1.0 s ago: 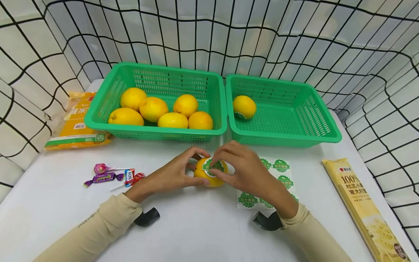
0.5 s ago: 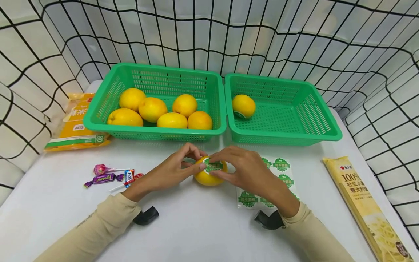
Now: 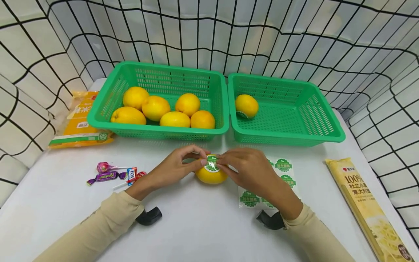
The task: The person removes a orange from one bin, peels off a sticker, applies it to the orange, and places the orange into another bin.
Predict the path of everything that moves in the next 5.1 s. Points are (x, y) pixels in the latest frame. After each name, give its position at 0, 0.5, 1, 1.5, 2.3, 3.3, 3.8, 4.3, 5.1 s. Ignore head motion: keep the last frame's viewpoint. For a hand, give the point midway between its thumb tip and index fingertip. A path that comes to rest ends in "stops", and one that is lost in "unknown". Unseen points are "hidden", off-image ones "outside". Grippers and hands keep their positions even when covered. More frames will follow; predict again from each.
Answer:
orange: (211, 170) (211, 171) (211, 171) (212, 173) (213, 172) (234, 181) (234, 179) (281, 120) (268, 105)
round green sticker: (212, 163) (213, 165) (212, 166) (214, 167) (215, 169) (240, 177) (238, 174) (289, 113) (274, 101)
left hand: (199, 161) (200, 159) (196, 160) (198, 162) (198, 162) (260, 90) (240, 89) (231, 88) (231, 90)
right hand: (209, 164) (210, 163) (204, 164) (206, 164) (203, 170) (223, 181) (224, 179) (268, 121) (254, 104)

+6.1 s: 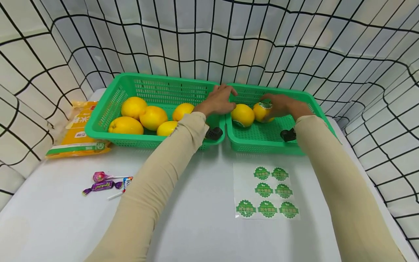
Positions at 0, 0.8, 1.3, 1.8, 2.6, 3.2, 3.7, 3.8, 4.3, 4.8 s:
orange: (185, 114) (185, 114) (185, 114) (185, 114) (186, 114) (186, 102) (194, 137) (196, 149) (200, 177) (204, 174)
left hand: (228, 100) (199, 99) (179, 112) (182, 97) (188, 109) (185, 93) (191, 127) (195, 142) (197, 172) (199, 172)
right hand: (252, 110) (239, 119) (213, 123) unknown

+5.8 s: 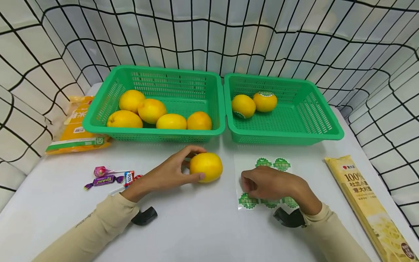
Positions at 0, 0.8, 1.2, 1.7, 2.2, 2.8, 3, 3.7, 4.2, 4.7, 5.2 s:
round green sticker: (248, 201) (245, 188) (226, 169) (209, 164) (208, 164) (207, 163) (208, 162) (206, 163) (205, 162) (205, 164) (207, 165)
right hand: (241, 193) (236, 179) (222, 163) (203, 159) (202, 159) (197, 166) (203, 164) (205, 163) (204, 160) stops

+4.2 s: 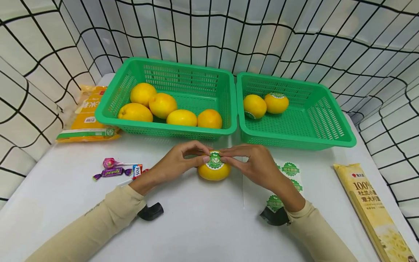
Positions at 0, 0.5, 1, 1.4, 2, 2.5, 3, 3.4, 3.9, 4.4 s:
orange: (213, 167) (214, 168) (215, 168) (215, 167) (215, 168) (215, 167) (215, 167) (215, 167) (216, 167) (247, 176)
round green sticker: (215, 161) (215, 163) (217, 164) (217, 164) (216, 166) (216, 162) (217, 163) (217, 163) (220, 164) (254, 171)
left hand: (201, 157) (203, 156) (204, 161) (204, 161) (203, 160) (200, 160) (200, 161) (201, 160) (204, 159) (262, 111)
right hand: (214, 158) (214, 158) (216, 159) (215, 159) (212, 160) (209, 162) (211, 157) (211, 156) (207, 167) (238, 175)

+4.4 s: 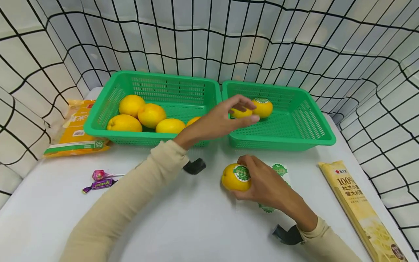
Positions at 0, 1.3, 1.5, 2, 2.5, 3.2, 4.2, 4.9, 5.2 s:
orange: (236, 178) (288, 109) (286, 110) (283, 112) stops
orange: (152, 116) (152, 116) (152, 116) (152, 116) (152, 116) (152, 116) (152, 116) (152, 115) (155, 107)
round green sticker: (242, 173) (292, 100) (290, 101) (287, 104) (284, 106) stops
left hand: (245, 115) (228, 101) (228, 102) (228, 103) (230, 103) (202, 96) (156, 96) (156, 113) (157, 101)
right hand: (227, 178) (279, 109) (274, 109) (272, 111) (272, 111) (269, 104) (210, 123) (210, 123) unknown

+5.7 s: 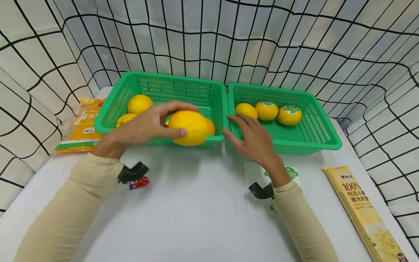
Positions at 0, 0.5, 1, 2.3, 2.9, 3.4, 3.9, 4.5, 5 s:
orange: (187, 128) (210, 174) (209, 171) (210, 172) (210, 173) (209, 172) stops
round green sticker: (272, 172) (272, 172) (272, 172) (262, 169) (216, 169) (214, 167) (211, 164) stops
left hand: (186, 124) (207, 170) (203, 168) (201, 168) (201, 171) (200, 170) (197, 168) (200, 159) (197, 161)
right hand: (218, 125) (219, 124) (249, 139) (256, 165) (211, 163) (205, 168) (208, 168) (207, 166) (211, 170)

